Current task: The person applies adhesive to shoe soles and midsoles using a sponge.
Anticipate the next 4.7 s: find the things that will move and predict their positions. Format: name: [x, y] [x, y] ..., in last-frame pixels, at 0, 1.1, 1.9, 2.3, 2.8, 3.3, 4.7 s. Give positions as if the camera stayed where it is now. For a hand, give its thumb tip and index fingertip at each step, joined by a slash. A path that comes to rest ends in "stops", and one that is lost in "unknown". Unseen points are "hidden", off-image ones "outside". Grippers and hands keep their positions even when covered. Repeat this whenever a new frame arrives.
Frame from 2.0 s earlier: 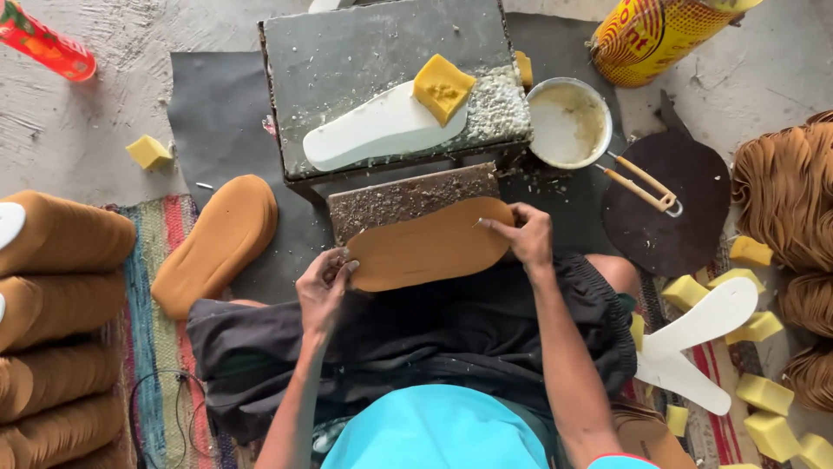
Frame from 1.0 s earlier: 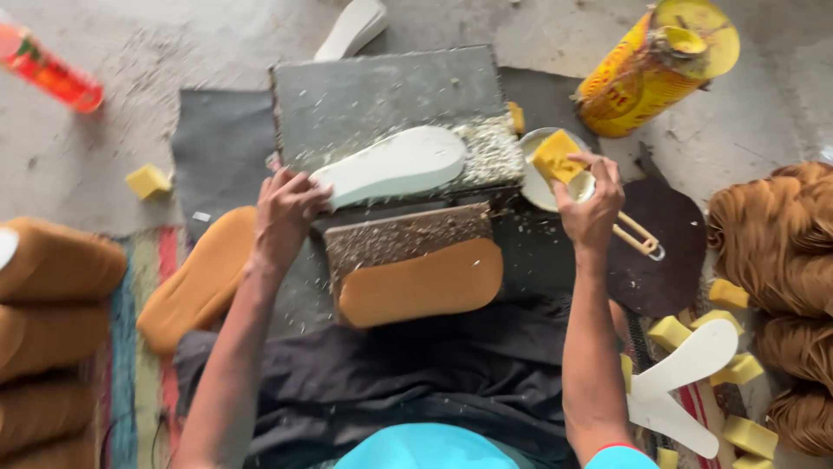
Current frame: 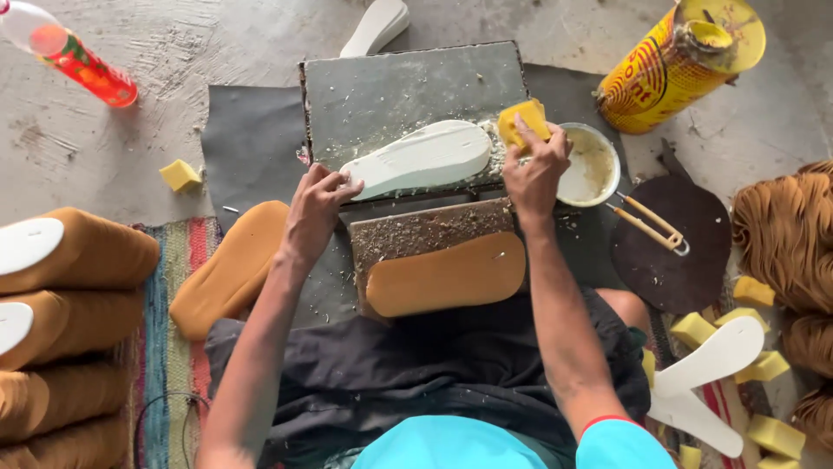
yellow glue-soaked sponge: [522, 122] [453, 178] [481, 125] [478, 134] stops
white foam midsole: [418, 156] [418, 156] [361, 114] [408, 249] [469, 263] [442, 271] [453, 271]
left hand: [340, 203]/[364, 181] [361, 184]/[377, 148] [264, 178]/[265, 160] [293, 291]/[296, 272] [394, 280]/[361, 244] [377, 280]/[352, 258] [199, 303]/[187, 313]
right hand: [506, 146]/[504, 124] [439, 213]/[438, 175] [462, 169]/[482, 124] [473, 221]/[474, 195] [526, 250]/[534, 252] [495, 259]/[509, 253] [601, 287]/[586, 284]

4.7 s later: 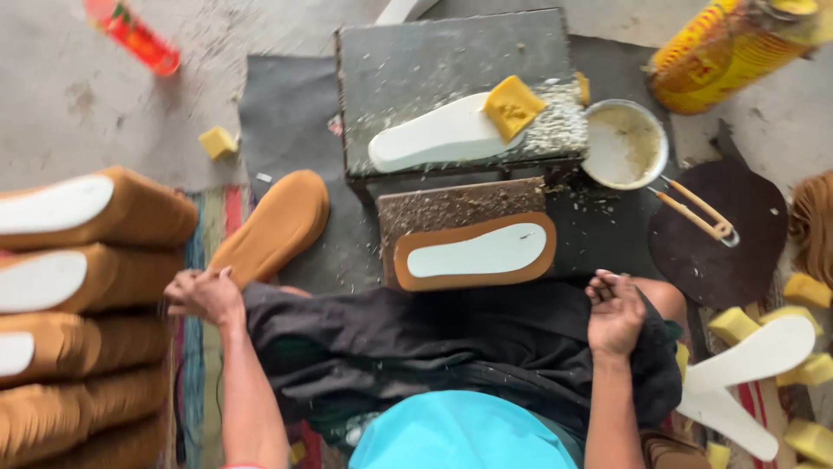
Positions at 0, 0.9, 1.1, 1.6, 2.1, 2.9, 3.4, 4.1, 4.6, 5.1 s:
yellow glue-soaked sponge: [513, 107] [513, 107] [513, 107] [513, 107] [513, 107] [524, 100] [609, 158] [538, 112] [554, 95] [389, 210]
tan sole piece: [267, 231] [330, 280] [400, 342] [471, 256] [468, 256] [470, 249] stops
left hand: [231, 270]/[220, 279] [371, 333]/[381, 312] [337, 365]/[346, 359] [391, 258]/[386, 254] [392, 273]/[387, 270] [388, 164]/[379, 153] [380, 179]/[372, 169] [366, 173]/[374, 167] [385, 160]/[380, 155] [470, 103]/[514, 73]
right hand: [630, 278]/[614, 274] [421, 332]/[453, 269] [439, 317]/[431, 300] [538, 231]/[537, 222] [523, 242]/[535, 238] [521, 118]/[538, 93] [614, 172]/[610, 154] [557, 122]/[532, 112] [540, 114]/[535, 99] [379, 230]/[374, 205]

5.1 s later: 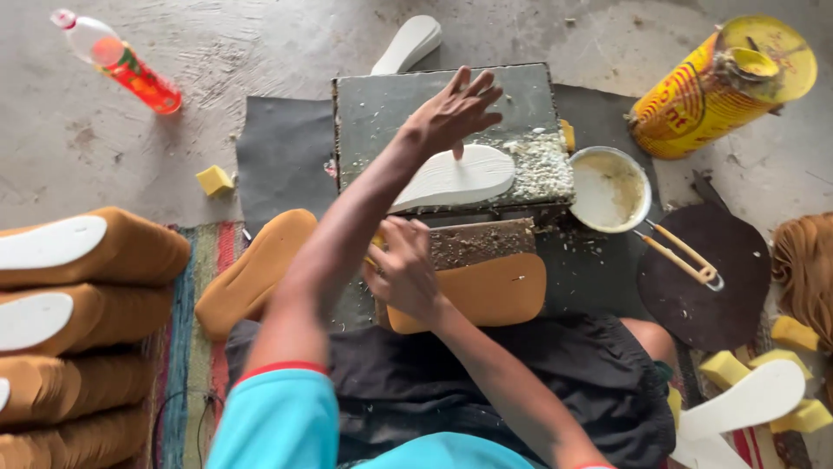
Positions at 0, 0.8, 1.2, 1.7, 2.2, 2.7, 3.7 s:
yellow glue-soaked sponge: [377, 245] [534, 138] [478, 158] stops
white foam midsole: [449, 176] [431, 157] [402, 273] [467, 287] [454, 288] [457, 285] [459, 279]
left hand: [457, 142]/[499, 115] [345, 167]/[354, 151] [291, 302]/[301, 277] [390, 306]/[370, 272] [390, 292]/[370, 272] [397, 296]/[379, 275] [273, 241]/[254, 224]
right hand: [367, 264]/[363, 240] [524, 159]/[548, 144] [465, 244]/[476, 207] [537, 270]/[557, 261] [507, 273]/[526, 263] [512, 301]/[486, 269] [592, 292]/[577, 296]

